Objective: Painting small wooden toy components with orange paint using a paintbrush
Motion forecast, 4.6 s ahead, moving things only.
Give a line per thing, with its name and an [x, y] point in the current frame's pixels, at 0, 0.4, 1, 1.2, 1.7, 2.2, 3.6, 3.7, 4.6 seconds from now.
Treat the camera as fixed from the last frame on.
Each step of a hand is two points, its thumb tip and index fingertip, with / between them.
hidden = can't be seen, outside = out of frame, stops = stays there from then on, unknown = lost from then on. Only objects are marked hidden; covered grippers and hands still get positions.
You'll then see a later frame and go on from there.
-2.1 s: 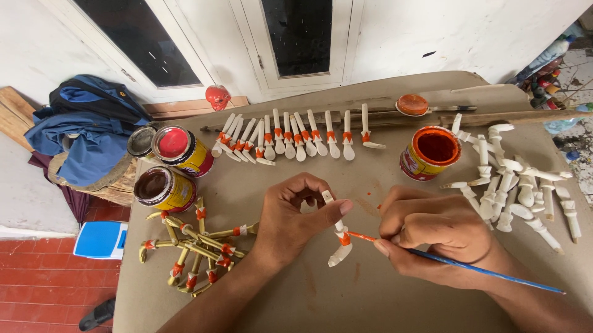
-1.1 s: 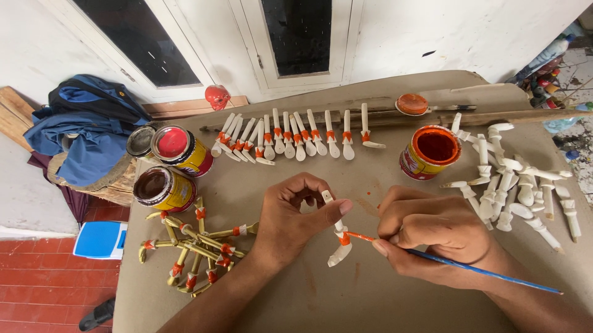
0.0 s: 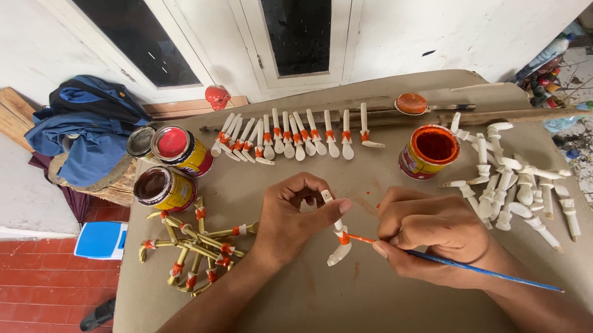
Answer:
thin blue-handled paintbrush: [454, 264] [450, 270] [475, 254] [474, 256] [453, 262] [453, 266] [451, 272] [450, 273] [457, 262]
left hand: [348, 204]/[328, 202] [349, 203]/[328, 202] [346, 203]/[329, 201] [343, 201]/[337, 194] [342, 200]/[338, 192] [344, 200]/[338, 194] [345, 202]/[335, 200] [345, 202]/[336, 199] [341, 200]/[345, 191]
right hand: [372, 243]/[412, 249] [368, 248]/[409, 256] [388, 235]/[434, 239] [388, 239]/[430, 243] [371, 243]/[409, 246] [372, 241]/[414, 248] [371, 246]/[411, 253] [370, 246]/[409, 253] [371, 243]/[411, 247]

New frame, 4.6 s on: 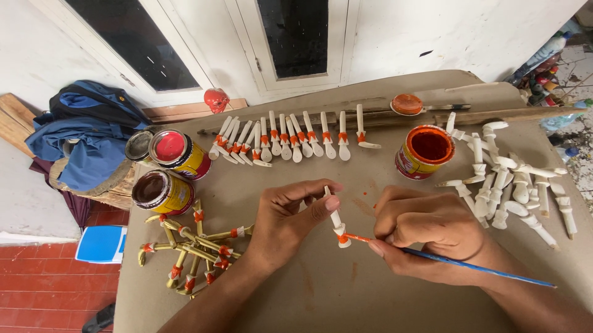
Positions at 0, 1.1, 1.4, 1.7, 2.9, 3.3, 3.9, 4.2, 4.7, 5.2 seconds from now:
thin blue-handled paintbrush: [450, 261] [546, 139] [499, 126] [466, 127] [538, 103] [486, 117] [542, 99] [534, 126] [452, 236] [443, 238]
right hand: [366, 243]/[405, 246] [491, 128]/[492, 113] [456, 136]/[457, 132] [436, 140]/[441, 128] [502, 98]/[492, 111] [449, 122]/[453, 123] [508, 92]/[492, 102] [512, 130]/[501, 140] [378, 250]/[405, 241] [371, 246]/[398, 240]

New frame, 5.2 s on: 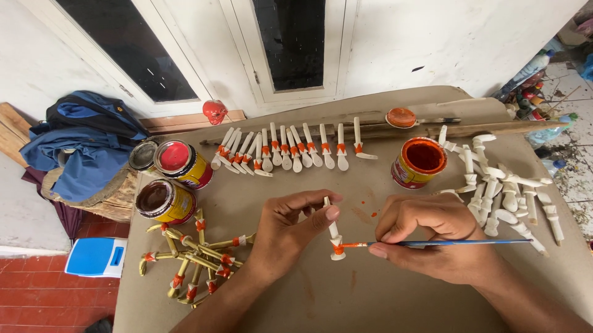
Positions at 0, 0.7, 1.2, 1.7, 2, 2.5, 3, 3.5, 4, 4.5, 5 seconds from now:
thin blue-handled paintbrush: [436, 242] [438, 245] [439, 251] [443, 253] [443, 253] [444, 251] [444, 252] [446, 252] stops
right hand: [370, 251]/[395, 245] [368, 248]/[396, 244] [370, 254]/[396, 250] [372, 251]/[401, 249] [373, 250]/[399, 250] [371, 246]/[401, 248] [372, 249]/[400, 250] [375, 246]/[401, 249] [373, 250]/[400, 252] [375, 251]/[404, 255] [376, 249]/[406, 251]

